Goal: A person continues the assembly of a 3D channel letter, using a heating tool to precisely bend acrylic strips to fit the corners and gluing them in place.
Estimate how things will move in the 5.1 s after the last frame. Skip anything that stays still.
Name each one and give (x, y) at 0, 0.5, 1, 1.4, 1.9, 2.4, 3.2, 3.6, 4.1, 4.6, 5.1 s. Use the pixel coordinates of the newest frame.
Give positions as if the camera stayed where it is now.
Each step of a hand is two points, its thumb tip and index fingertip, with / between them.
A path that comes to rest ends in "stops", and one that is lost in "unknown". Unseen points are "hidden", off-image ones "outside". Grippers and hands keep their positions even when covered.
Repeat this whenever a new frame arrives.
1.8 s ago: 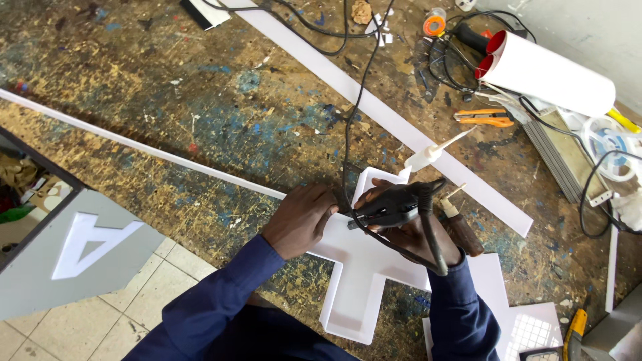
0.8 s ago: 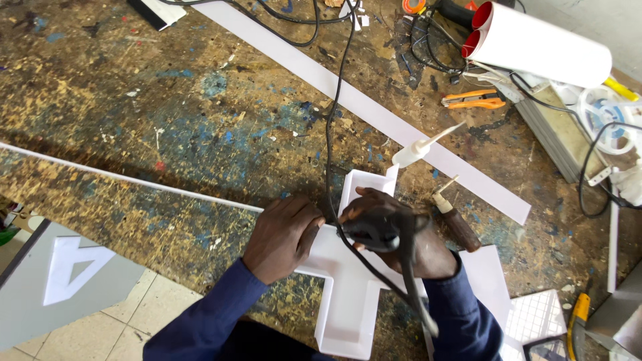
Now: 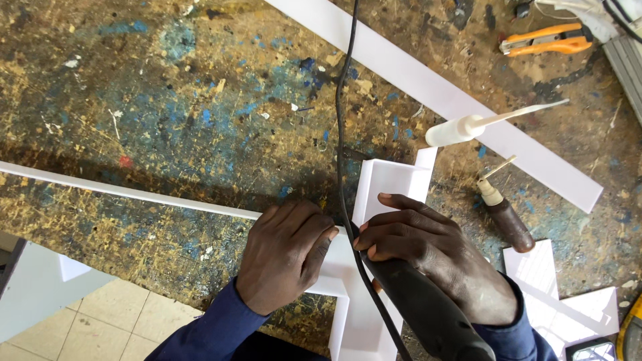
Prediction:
black hair straightener heating tool: (423, 306) (409, 294) (412, 294) (400, 304) (415, 293) (413, 300) (418, 282) (412, 260) (406, 224) (425, 214) (446, 220)
long white acrylic side strip: (171, 202) (165, 194) (150, 193) (178, 197) (145, 191) (181, 199) (137, 198) (141, 200) (141, 196) (120, 200) (104, 188)
left hand: (330, 229)/(328, 231) (331, 227)/(327, 231) (330, 227)/(325, 231) (331, 227)/(329, 229) (332, 229)/(326, 231) (331, 229)/(328, 230) (334, 236)/(328, 235) (333, 238)/(328, 232) (328, 225)/(335, 212) stops
right hand: (396, 266)/(372, 255) (406, 270)/(371, 257) (388, 274)/(372, 258) (402, 267)/(370, 260) (373, 284)/(376, 260) (388, 280)/(377, 261) (383, 281)/(376, 263) (376, 286)/(375, 259) (370, 282)/(368, 258) (351, 282)/(347, 253) (318, 296)/(312, 262)

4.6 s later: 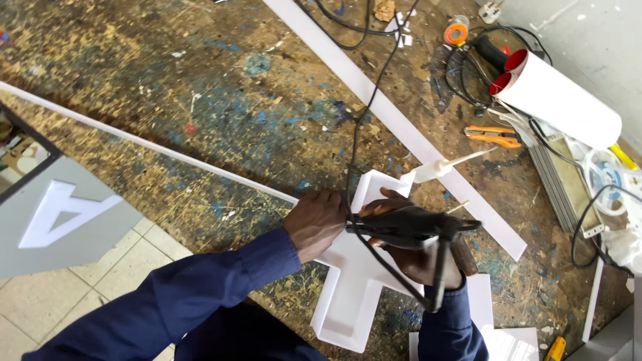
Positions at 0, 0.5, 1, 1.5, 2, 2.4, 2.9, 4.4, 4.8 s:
black hair straightener heating tool: (401, 228) (415, 226) (441, 144) (303, 130) stops
long white acrylic side strip: (176, 154) (159, 146) (156, 144) (182, 151) (205, 150) (203, 154) (197, 156) (203, 161) (215, 167)
left hand: (328, 222)/(333, 215) (333, 220)/(335, 214) (330, 224)/(333, 217) (336, 230)/(338, 216) (323, 226)/(334, 219) (320, 224)/(331, 218) (323, 227)/(330, 221) (325, 228)/(323, 223) (325, 229)/(322, 224)
right hand: (349, 242)/(352, 218) (328, 240)/(330, 212) (338, 172)/(351, 139) (347, 183)/(355, 157) (358, 204)/(355, 194) (358, 205)/(356, 197) (355, 219)/(353, 192) (341, 233)/(349, 218) (337, 226)/(351, 218)

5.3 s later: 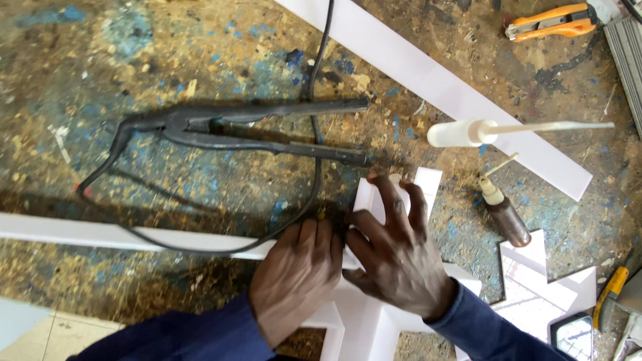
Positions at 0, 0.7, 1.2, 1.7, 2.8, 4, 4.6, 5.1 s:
white glue bottle with long nozzle: (463, 133) (463, 133) (463, 133) (463, 133) (463, 133) outside outside outside
white cross-shaped channel letter: (373, 296) (378, 274) (376, 275) (377, 273) (370, 288) stops
long white acrylic side strip: (173, 240) (200, 247) (202, 253) (201, 251) (156, 244) (136, 248) (146, 250) (156, 251)
left hand: (327, 252)/(327, 256) (328, 250)/(322, 254) (330, 255)/(323, 259) (331, 246)/(326, 244) (300, 254)/(314, 240) (300, 251)/(313, 248) (319, 250)/(313, 250) (317, 252)/(312, 254)
right hand: (343, 245)/(355, 236) (358, 236)/(355, 237) (346, 229)/(339, 218) (347, 227)/(335, 211) (492, 194)/(552, 166) (430, 360)/(450, 338) outside/(413, 359) (405, 357)/(426, 351)

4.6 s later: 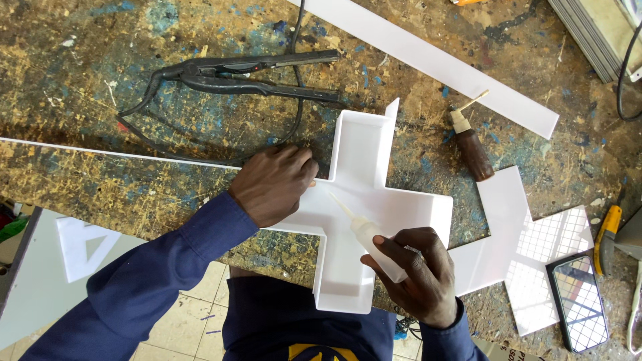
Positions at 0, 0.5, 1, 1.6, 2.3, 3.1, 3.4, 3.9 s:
white glue bottle with long nozzle: (378, 249) (391, 246) (400, 237) (412, 239) (417, 89) (408, 84) stops
brown spray bottle: (471, 149) (471, 149) (471, 149) (471, 149) (471, 149) (410, 229) (365, 226) (386, 206)
long white acrylic side strip: (166, 159) (173, 160) (189, 162) (195, 163) (181, 159) (169, 164) (163, 162) (185, 166)
left hand: (307, 179)/(302, 178) (305, 180)/(300, 180) (300, 182)/(300, 178) (290, 189)/(298, 177) (296, 179)/(308, 171) (291, 185)/(304, 176) (295, 182)/(305, 174) (295, 179)/(307, 174)
right hand: (368, 258)/(381, 239) (382, 255)/(395, 237) (390, 244)/(407, 226) (400, 245)/(418, 225) (406, 105)/(418, 71) (396, 213)/(383, 203) (329, 211)/(356, 222) (368, 178)/(384, 197)

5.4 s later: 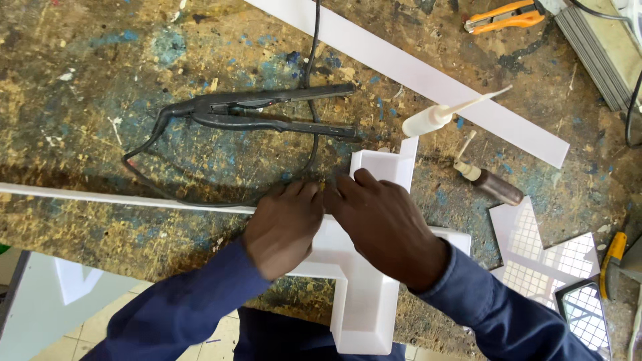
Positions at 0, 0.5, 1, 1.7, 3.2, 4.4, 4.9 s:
white glue bottle with long nozzle: (427, 120) (427, 120) (427, 120) (462, 171) (352, 274) (397, 287) (368, 288)
white cross-shaped channel letter: (371, 249) (371, 236) (372, 241) (372, 249) (374, 259) (370, 251) (372, 252)
long white acrylic side strip: (166, 204) (191, 200) (192, 203) (162, 209) (146, 225) (143, 211) (139, 215)
left hand: (302, 218)/(317, 207) (290, 228)/(303, 217) (299, 225)/(302, 216) (291, 219)/(305, 202) (327, 225)/(287, 224) (261, 211)/(274, 210) (267, 214)/(273, 215)
right hand: (347, 218)/(342, 213) (348, 207)/(360, 222) (402, 195)/(411, 197) (430, 193)/(463, 147) (356, 286)/(356, 287) (390, 301)/(401, 301) (354, 300)/(377, 300)

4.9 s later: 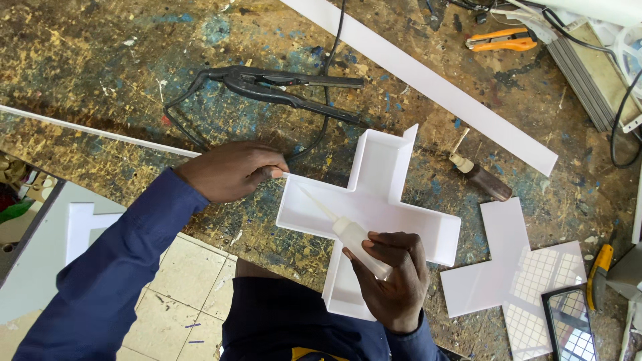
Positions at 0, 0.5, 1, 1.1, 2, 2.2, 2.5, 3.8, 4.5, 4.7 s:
white glue bottle with long nozzle: (361, 247) (359, 246) (354, 243) (356, 243) (393, 235) (394, 230) (405, 226) (420, 89) stops
brown spray bottle: (485, 179) (485, 179) (485, 179) (485, 179) (485, 179) (485, 179) (485, 179) (477, 173) (372, 210) (374, 217)
white cross-shaped channel letter: (368, 219) (368, 219) (367, 219) (368, 219) (367, 220) (367, 219) (366, 219) (384, 211) stops
long white acrylic side strip: (171, 149) (173, 150) (179, 150) (180, 150) (179, 150) (185, 150) (185, 152) (174, 193) (163, 195) (167, 194)
left hand: (278, 173)/(282, 178) (273, 171)/(279, 180) (272, 170)/(281, 177) (272, 170)/(280, 178) (283, 204)/(289, 170) (278, 247)/(298, 153) (287, 240)/(293, 152) (304, 238)/(303, 171) (306, 238)/(306, 158) (305, 238)/(306, 158)
right hand: (347, 251)/(368, 247) (344, 249)/(366, 247) (342, 248)/(359, 244) (344, 248)/(359, 245) (380, 243)/(405, 237) (382, 238)/(409, 236) (396, 236)/(418, 209) (464, 172)/(498, 146) (378, 219)/(355, 201) (364, 216)/(360, 210)

